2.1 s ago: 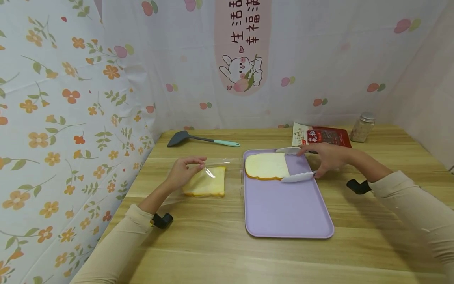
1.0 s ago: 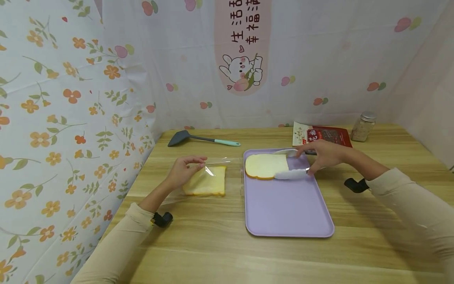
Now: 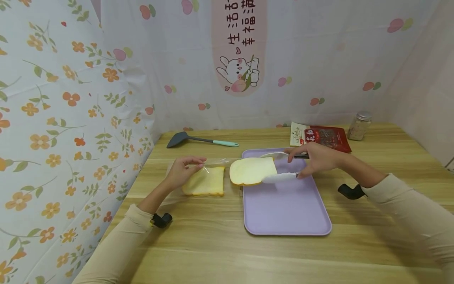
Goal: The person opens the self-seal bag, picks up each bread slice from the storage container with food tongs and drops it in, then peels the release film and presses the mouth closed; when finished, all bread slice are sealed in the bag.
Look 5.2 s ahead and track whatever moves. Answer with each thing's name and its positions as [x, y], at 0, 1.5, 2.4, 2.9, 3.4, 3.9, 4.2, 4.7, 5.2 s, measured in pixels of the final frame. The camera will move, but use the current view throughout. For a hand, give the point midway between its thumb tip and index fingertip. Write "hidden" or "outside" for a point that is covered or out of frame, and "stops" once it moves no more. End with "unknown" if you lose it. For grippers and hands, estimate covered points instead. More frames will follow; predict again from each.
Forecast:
white-tipped food tongs: [299, 164] [263, 172] [245, 174] stops
white bread slice: [253, 170] [223, 176] [207, 179] stops
right hand: [297, 172] [261, 179] [244, 182] [240, 181] [239, 181] [239, 182] stops

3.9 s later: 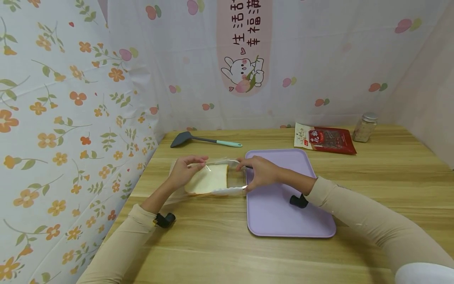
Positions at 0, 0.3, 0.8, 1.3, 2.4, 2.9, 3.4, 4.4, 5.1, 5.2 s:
white-tipped food tongs: [246, 175] [246, 176] [246, 176] [247, 176] [249, 182] [253, 184] [256, 188] [264, 189] [289, 185] [293, 184]
right hand: [242, 182] [243, 183] [243, 183] [244, 185] [249, 193] [253, 194] [256, 199] [261, 199] [286, 192] [289, 191]

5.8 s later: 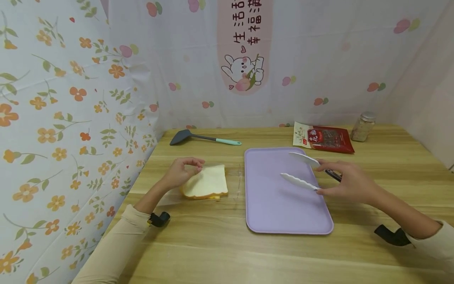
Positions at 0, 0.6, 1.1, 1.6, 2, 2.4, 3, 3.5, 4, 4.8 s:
white-tipped food tongs: [327, 179] [349, 179] [359, 181] stops
clear self-seal bag: [208, 183] [208, 183] [208, 184] [208, 183] [208, 183] [208, 184] [208, 184] [209, 184] [209, 185] [208, 192]
left hand: [203, 170] [205, 170] [205, 172] [204, 174] [207, 171] [212, 163] [224, 163] stops
right hand: [319, 182] [343, 179] [351, 178] [354, 179] [354, 173] [326, 170] [244, 201] [227, 210] [221, 211] [229, 224]

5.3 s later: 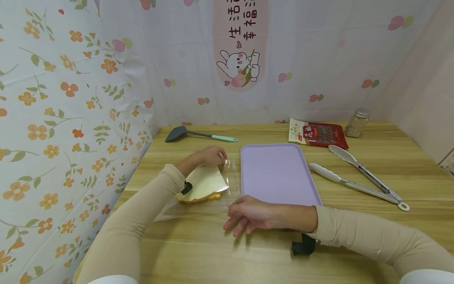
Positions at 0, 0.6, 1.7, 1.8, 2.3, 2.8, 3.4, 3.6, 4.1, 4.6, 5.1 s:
right hand: [231, 217] [240, 190] [233, 162] stops

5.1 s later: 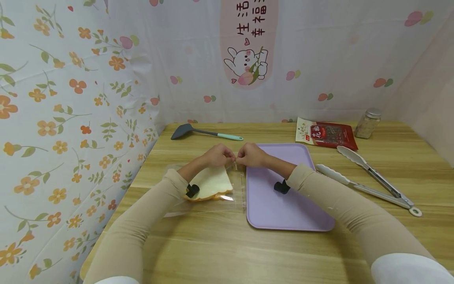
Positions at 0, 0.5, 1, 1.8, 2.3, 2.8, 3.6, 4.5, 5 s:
thin release film strip: hidden hidden hidden [240, 182] [240, 182] [241, 180] [241, 178] [244, 188] [252, 205]
right hand: [241, 163] [241, 162] [242, 163] [241, 162] [244, 162] [246, 161] [254, 170] [265, 185] [273, 211]

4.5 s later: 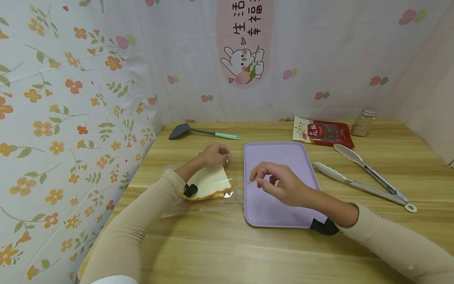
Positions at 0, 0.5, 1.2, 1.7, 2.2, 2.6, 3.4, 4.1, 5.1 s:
thin release film strip: [241, 187] [248, 203] [283, 252] [335, 200] [352, 175] [342, 180] [344, 178] hidden hidden
right hand: [262, 183] [269, 208] [301, 235] [361, 176] [376, 154] [363, 154] [360, 146] [350, 146] [279, 179]

